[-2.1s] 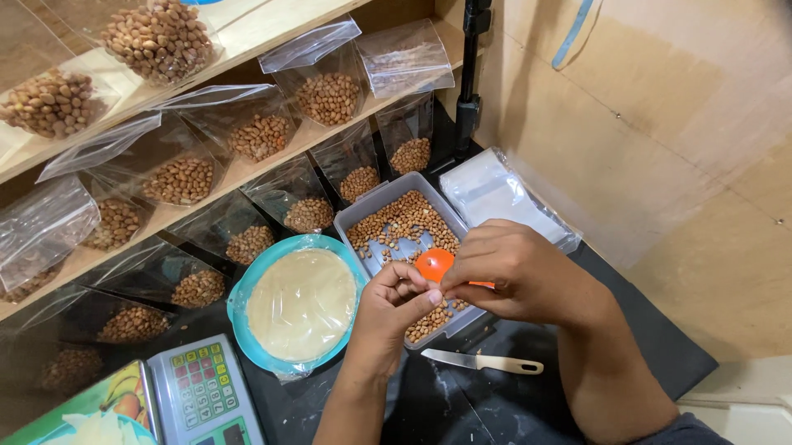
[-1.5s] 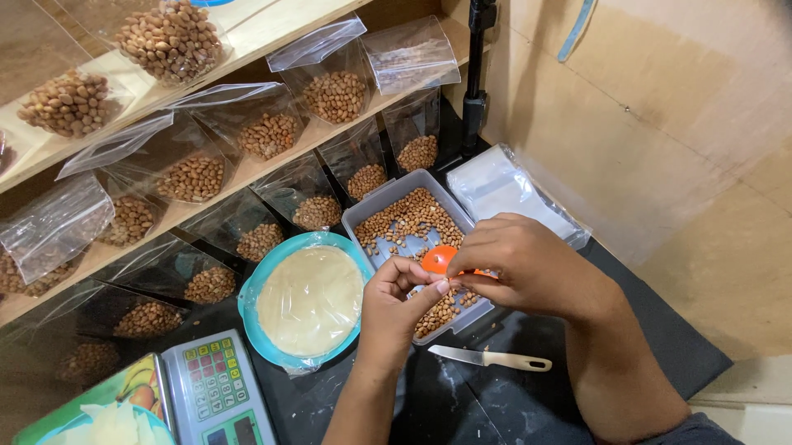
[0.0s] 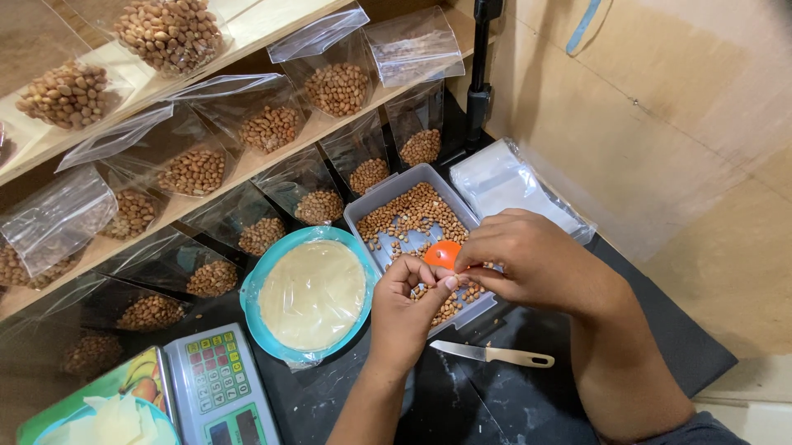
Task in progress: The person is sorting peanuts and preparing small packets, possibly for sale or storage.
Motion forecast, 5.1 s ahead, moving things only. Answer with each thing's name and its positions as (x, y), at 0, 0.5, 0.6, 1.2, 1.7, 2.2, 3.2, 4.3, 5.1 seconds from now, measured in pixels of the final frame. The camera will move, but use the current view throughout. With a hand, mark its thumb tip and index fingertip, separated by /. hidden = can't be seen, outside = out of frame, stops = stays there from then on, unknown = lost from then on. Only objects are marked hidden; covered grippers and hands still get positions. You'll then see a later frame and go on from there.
left hand: (453, 281)/(431, 284) (454, 280)/(429, 290) (454, 279)/(428, 288) (454, 280)/(426, 293) (453, 282)/(424, 295) (453, 282)/(423, 298) (451, 282)/(421, 300) (442, 273)/(420, 281) (444, 273)/(429, 275)

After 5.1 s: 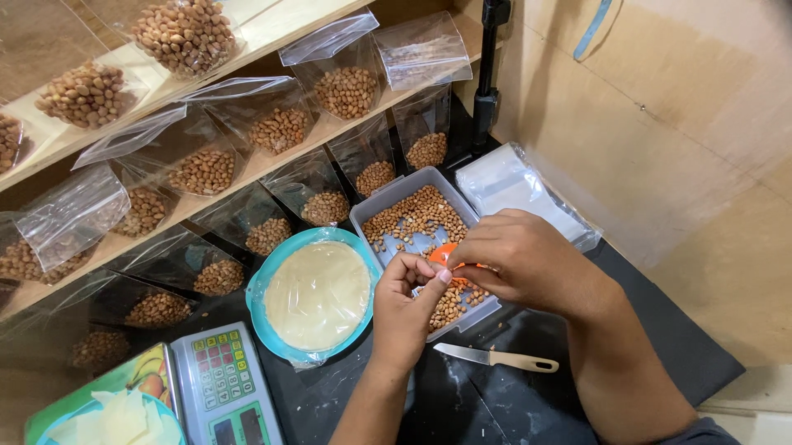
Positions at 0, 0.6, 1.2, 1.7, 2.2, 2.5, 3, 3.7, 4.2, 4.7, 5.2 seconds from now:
left hand: (447, 274)/(432, 276) (445, 272)/(430, 272) (447, 275)/(431, 274) (444, 272)/(431, 273) (449, 275)/(431, 275) (447, 272)/(431, 275) (448, 273)/(434, 275) (448, 274)/(433, 273) (454, 277)/(449, 267) (454, 278)/(448, 271) (452, 277)/(445, 274)

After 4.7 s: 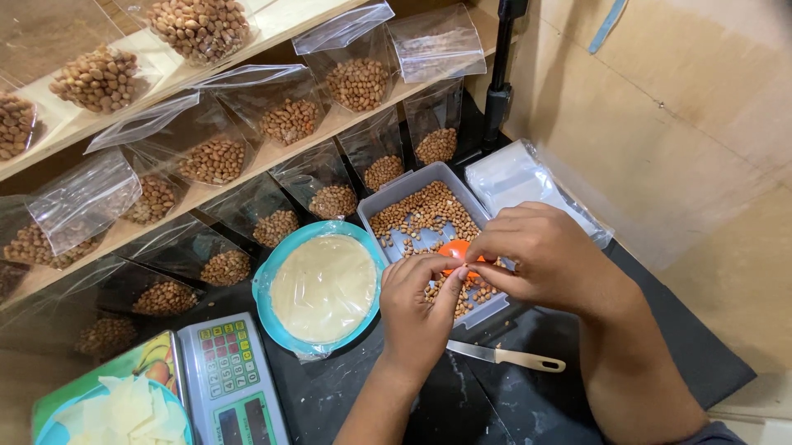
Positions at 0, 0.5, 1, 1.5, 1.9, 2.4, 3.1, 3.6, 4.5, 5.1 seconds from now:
orange plastic spoon: (459, 255) (457, 254) (457, 251) (456, 252) (455, 251) (457, 252) (450, 250) (462, 262) (481, 219) (479, 223)
single peanut: (467, 265) (463, 267) (460, 271) (460, 275) (460, 271) (460, 272) (452, 273) (453, 251) hidden hidden
left hand: (462, 274)/(456, 266) (460, 272)/(454, 270) (456, 276)/(454, 274) (456, 281)/(454, 279) (456, 273)/(455, 270) (456, 276)/(451, 270) (450, 278)/(446, 275) (444, 269)/(440, 267) (402, 261)/(374, 228) (400, 263)/(370, 226)
right hand: (477, 272)/(478, 259) (475, 276)/(473, 258) (473, 269)/(468, 262) (473, 269)/(465, 267) (473, 275)/(463, 261) (473, 275)/(467, 262) (461, 271)/(462, 262) (467, 257)/(465, 249) (504, 232)/(495, 218) (514, 232)/(493, 216)

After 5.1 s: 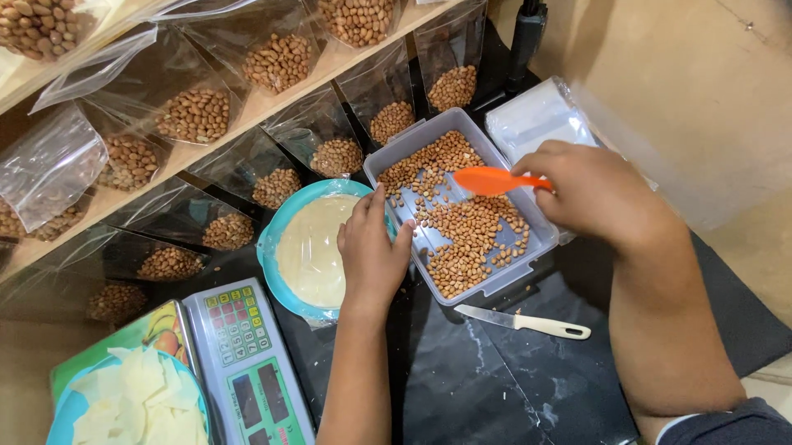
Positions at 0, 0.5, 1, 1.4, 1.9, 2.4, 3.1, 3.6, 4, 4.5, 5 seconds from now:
orange plastic spoon: (500, 182) (506, 216) (483, 228) (463, 229) stops
plastic-wrapped stack of round pastry sheets: (317, 251) (317, 251) (317, 251) (317, 251) (317, 251) (323, 254) (344, 242) (430, 322) (477, 344) (482, 347) (438, 361)
left hand: (411, 226)/(378, 186) (393, 212)/(363, 174) (278, 289)/(239, 273) (302, 328)/(281, 312) (312, 320)/(289, 308) (310, 324)/(299, 312) (314, 325)/(297, 311) (373, 346)/(390, 316) (429, 370)/(438, 339) (443, 379)/(442, 340) (378, 414)/(374, 368)
right hand: (540, 193)/(517, 175) (548, 216)/(533, 207) (499, 248)/(483, 211) (376, 314)/(353, 252) (338, 255)/(336, 190) (336, 231)/(342, 174) (361, 215)/(352, 187) (481, 291)/(468, 235) (530, 369)/(519, 306) (537, 382)/(530, 315) (495, 375)/(476, 314)

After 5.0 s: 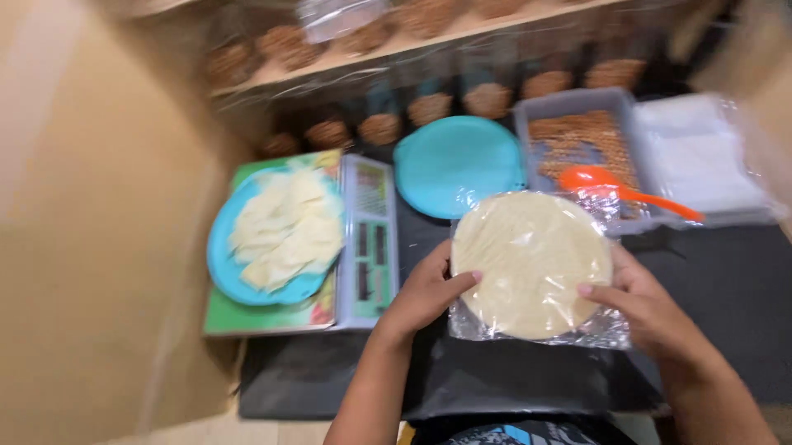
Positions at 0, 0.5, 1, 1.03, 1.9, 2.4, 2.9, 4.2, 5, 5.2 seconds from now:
orange plastic spoon: (613, 189) (613, 189) (613, 189) (613, 189) (613, 189) (613, 189) (680, 215) (744, 124) (738, 114) (738, 114)
plastic-wrapped stack of round pastry sheets: (531, 265) (331, 226) (285, 231) (284, 231) (273, 225) stops
teal plastic plate: (459, 167) (459, 167) (459, 167) (459, 167) (459, 167) (459, 167) (457, 191) (461, 209) stops
gray plastic tub of peanuts: (584, 158) (584, 158) (584, 158) (584, 158) (584, 158) (584, 158) (584, 201) (598, 193) stops
left hand: (477, 275)/(479, 248) (278, 264)/(262, 235) (236, 261)/(203, 243) (233, 260)/(197, 241) (481, 251)/(463, 211) (496, 257)/(482, 223) (470, 239)/(477, 231) (568, 181)/(567, 165) (550, 190)/(555, 169) (550, 188)/(554, 168)
right hand: (581, 288)/(572, 247) (371, 221)/(356, 173) (301, 214)/(295, 166) (302, 213)/(295, 164) (581, 180)/(593, 139) (579, 259)/(581, 243) (631, 249)/(644, 228) (713, 189)/(716, 164) (560, 189)/(564, 184) (562, 195)/(566, 193)

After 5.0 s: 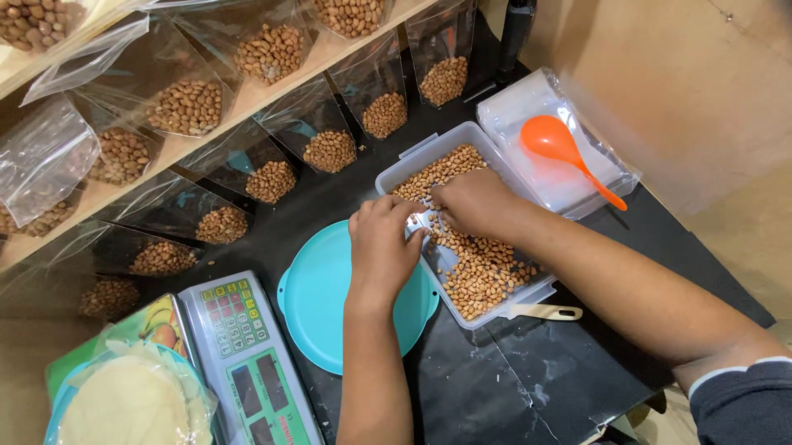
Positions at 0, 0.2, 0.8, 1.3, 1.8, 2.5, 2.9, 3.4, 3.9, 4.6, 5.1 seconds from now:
single peanut: hidden hidden hidden hidden hidden (453, 218) (451, 227) (459, 228) (464, 230) stops
left hand: (427, 232)/(423, 208) (427, 231)/(421, 208) (423, 218)/(413, 203) (424, 221)/(411, 203) (426, 224)/(413, 205) (450, 222)/(451, 221) (449, 231)/(449, 229) (456, 232)/(457, 231) (459, 231)/(459, 230) (467, 232)/(465, 230) (469, 231)/(468, 227)
right hand: (444, 212)/(446, 204) (448, 216)/(452, 211) (467, 196)/(461, 191) (459, 212)/(460, 210) (456, 216)/(455, 207) (462, 227)/(467, 216) (464, 236)/(457, 222) (470, 235)/(467, 222) (477, 239)/(472, 219) (481, 228)/(482, 215) (482, 231)/(478, 217)

